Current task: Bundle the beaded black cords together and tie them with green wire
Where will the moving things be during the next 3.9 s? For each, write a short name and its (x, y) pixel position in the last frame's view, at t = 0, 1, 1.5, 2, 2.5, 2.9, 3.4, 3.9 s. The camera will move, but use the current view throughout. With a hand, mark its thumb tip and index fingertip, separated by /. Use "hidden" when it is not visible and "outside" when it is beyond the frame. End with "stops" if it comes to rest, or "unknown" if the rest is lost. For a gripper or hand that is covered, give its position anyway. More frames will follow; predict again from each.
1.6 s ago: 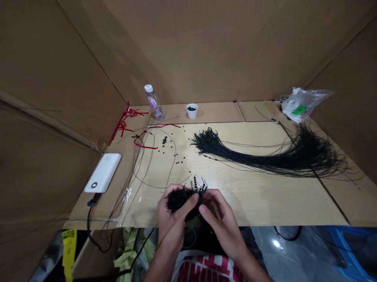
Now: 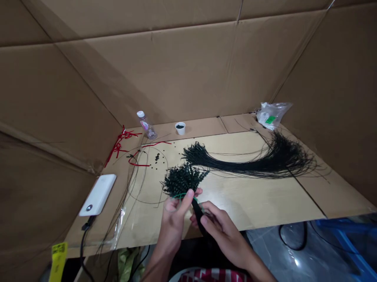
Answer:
bundle of beaded black cords with green wire: (185, 186) (178, 139) (179, 155) (193, 170) (200, 183) (201, 181) (201, 175) (214, 178)
left hand: (193, 190)/(198, 197) (184, 140)/(189, 158) (186, 164)/(191, 164) (204, 183)/(206, 181) (212, 198)/(206, 185) (213, 191)/(205, 185) (205, 180)/(203, 181) (212, 185)/(210, 187)
right hand: (200, 215)/(193, 214) (209, 214)/(207, 223) (206, 209)/(205, 202) (212, 189)/(210, 184) (207, 188)/(205, 180) (192, 208)/(200, 174) (210, 183)/(198, 178) (213, 190)/(199, 200)

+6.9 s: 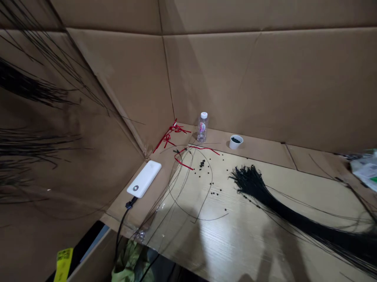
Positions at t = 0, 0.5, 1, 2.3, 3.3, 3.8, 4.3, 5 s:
bundle of beaded black cords with green wire: hidden hidden outside outside (356, 249) (357, 257) (337, 246) (323, 240)

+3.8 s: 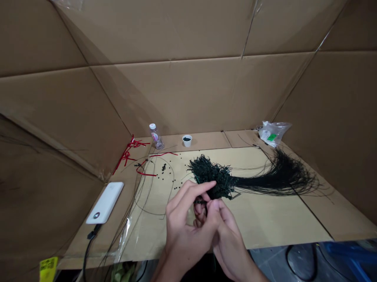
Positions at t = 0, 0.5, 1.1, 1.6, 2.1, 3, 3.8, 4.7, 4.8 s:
left hand: (209, 198)/(217, 186) (206, 203)/(207, 197) (201, 193)/(201, 196) (211, 192)/(211, 190) (210, 195)/(209, 187) (213, 195)/(213, 189) (211, 196)/(213, 190) (213, 198)/(215, 193) (214, 199)/(216, 196)
right hand: (211, 201)/(202, 205) (207, 204)/(200, 207) (215, 198)/(204, 207) (214, 198)/(202, 206) (212, 201)/(201, 202) (212, 202)/(202, 213) (214, 202)/(202, 208) (211, 204)/(199, 205) (212, 204)/(198, 205)

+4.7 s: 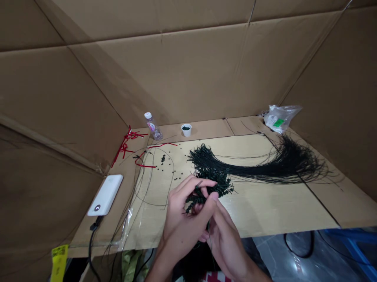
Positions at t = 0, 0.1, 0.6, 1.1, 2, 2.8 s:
left hand: (212, 192)/(215, 186) (213, 193)/(216, 190) (210, 193)/(210, 188) (205, 194)/(200, 199) (213, 196)/(207, 195) (212, 197)/(211, 192)
right hand: (211, 199)/(197, 199) (211, 198)/(197, 199) (210, 199)/(197, 202) (210, 200)/(200, 208) (212, 200)/(197, 202) (210, 202)/(196, 204)

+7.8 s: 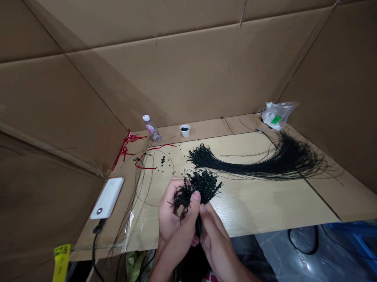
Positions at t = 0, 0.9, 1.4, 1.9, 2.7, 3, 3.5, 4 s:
bundle of beaded black cords with green wire: (201, 190) (199, 194) (199, 194) (199, 196) (196, 195) stops
left hand: (200, 189)/(194, 190) (196, 191)/(185, 195) (206, 201)/(193, 199) (198, 198)/(189, 204) (200, 196)/(188, 198) (196, 194)/(187, 198) (197, 194)/(187, 197) (200, 194)/(189, 196)

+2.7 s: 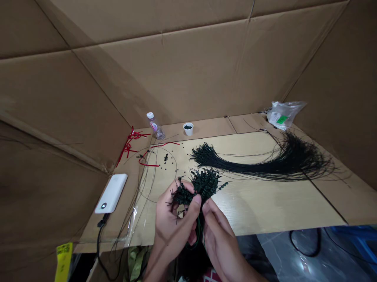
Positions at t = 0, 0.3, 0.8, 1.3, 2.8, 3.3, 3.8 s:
left hand: (205, 193)/(193, 195) (201, 191)/(191, 195) (202, 191)/(192, 194) (205, 191)/(193, 193) (208, 194)/(198, 190) (202, 195)/(190, 194) (205, 195)/(193, 189)

